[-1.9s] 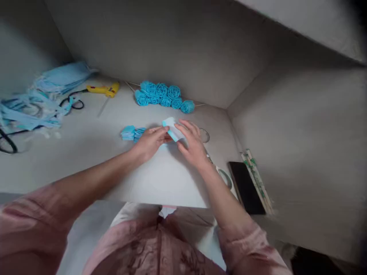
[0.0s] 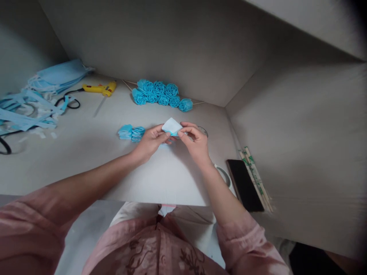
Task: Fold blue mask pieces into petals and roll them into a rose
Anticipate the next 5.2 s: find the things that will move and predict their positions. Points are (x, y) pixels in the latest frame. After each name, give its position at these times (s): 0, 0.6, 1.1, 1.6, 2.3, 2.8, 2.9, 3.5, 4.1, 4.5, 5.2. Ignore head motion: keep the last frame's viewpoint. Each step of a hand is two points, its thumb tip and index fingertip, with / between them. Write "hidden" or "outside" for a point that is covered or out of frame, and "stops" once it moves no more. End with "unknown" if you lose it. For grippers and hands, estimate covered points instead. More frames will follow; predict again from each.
blue and white mask piece: (172, 127) (175, 129) (177, 131) (176, 129) (172, 138) (171, 138) (171, 138) (170, 138) (177, 132) (175, 134) (176, 135)
left hand: (175, 133)/(176, 131) (172, 130)/(171, 119) (176, 135)/(170, 141) (173, 130)/(171, 138) (172, 133)/(168, 143) (174, 131)/(170, 141) (174, 132)/(171, 138) (173, 132)/(171, 136) (173, 133)/(171, 137) (174, 134)/(170, 140) (176, 136)/(171, 142)
right hand: (179, 133)/(178, 133) (178, 134)/(179, 120) (177, 134)/(177, 125) (175, 129)/(175, 126) (179, 133)/(176, 132) (179, 136)/(173, 136) (179, 137)/(172, 136) (172, 135)/(173, 140) (177, 131)/(179, 136) (178, 128)/(179, 138) (178, 131)/(176, 132)

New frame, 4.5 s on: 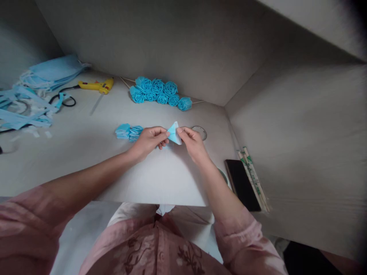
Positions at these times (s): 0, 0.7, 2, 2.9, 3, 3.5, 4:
right hand: (177, 128)/(177, 138) (176, 130)/(175, 131) (172, 135)/(173, 122) (172, 135)/(173, 135) (173, 135)/(173, 135) (175, 135)/(169, 134) (175, 135)/(168, 134)

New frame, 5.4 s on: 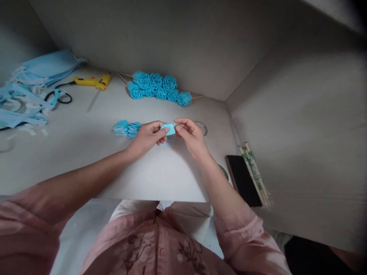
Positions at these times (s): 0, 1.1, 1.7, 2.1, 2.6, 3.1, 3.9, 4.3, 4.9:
right hand: (175, 126)/(174, 123) (179, 122)/(172, 125) (173, 127)/(174, 132) (173, 128)/(174, 131) (171, 130)/(172, 131) (175, 125)/(173, 131) (175, 126)/(174, 130) (172, 129)/(172, 131) (211, 140)/(209, 142)

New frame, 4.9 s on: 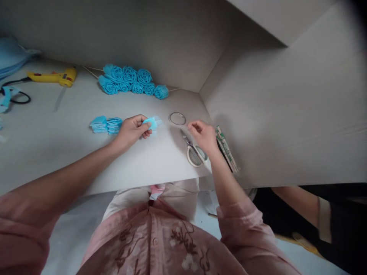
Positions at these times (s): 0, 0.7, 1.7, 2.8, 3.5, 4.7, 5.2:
small white tape strip: hidden (186, 136) (170, 123) (154, 123) (153, 123) (157, 127) (156, 127)
right hand: (188, 126)/(187, 128) (189, 138)/(187, 138) (173, 125)/(168, 125) (160, 127)/(154, 128) (160, 131)/(152, 128) (159, 126)/(154, 117) (159, 125)/(155, 116)

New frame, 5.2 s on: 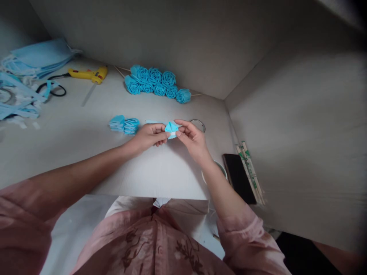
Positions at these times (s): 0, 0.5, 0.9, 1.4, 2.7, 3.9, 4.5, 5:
right hand: (176, 133)/(173, 122) (177, 132)/(174, 122) (180, 129)/(179, 125) (172, 135)/(171, 135) (179, 128)/(176, 132) (180, 131)/(173, 129) (177, 133)/(169, 132) (179, 129)/(176, 121)

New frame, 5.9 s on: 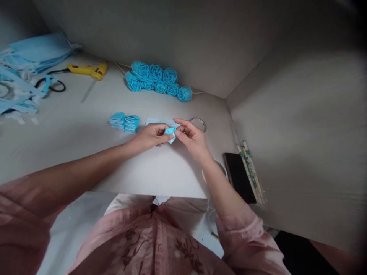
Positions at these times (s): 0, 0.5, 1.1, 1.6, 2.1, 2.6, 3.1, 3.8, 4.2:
blue and white mask piece: (171, 134) (171, 134) (176, 129) (178, 129) (172, 121) (158, 115) (147, 104) (135, 120) (135, 123)
left hand: (175, 137)/(168, 139) (174, 137)/(168, 138) (172, 133)/(169, 135) (172, 133)/(170, 135) (133, 80)/(139, 83) (113, 117)/(116, 115) (122, 99)/(125, 104) (126, 118)/(129, 118) (126, 123)/(132, 119)
right hand: (175, 132)/(172, 121) (174, 132)/(172, 121) (184, 124)/(180, 117) (183, 126)/(184, 115) (178, 119)/(173, 113) (163, 116)/(161, 109) (150, 106)/(149, 105) (133, 121)/(132, 120) (135, 126)/(135, 119)

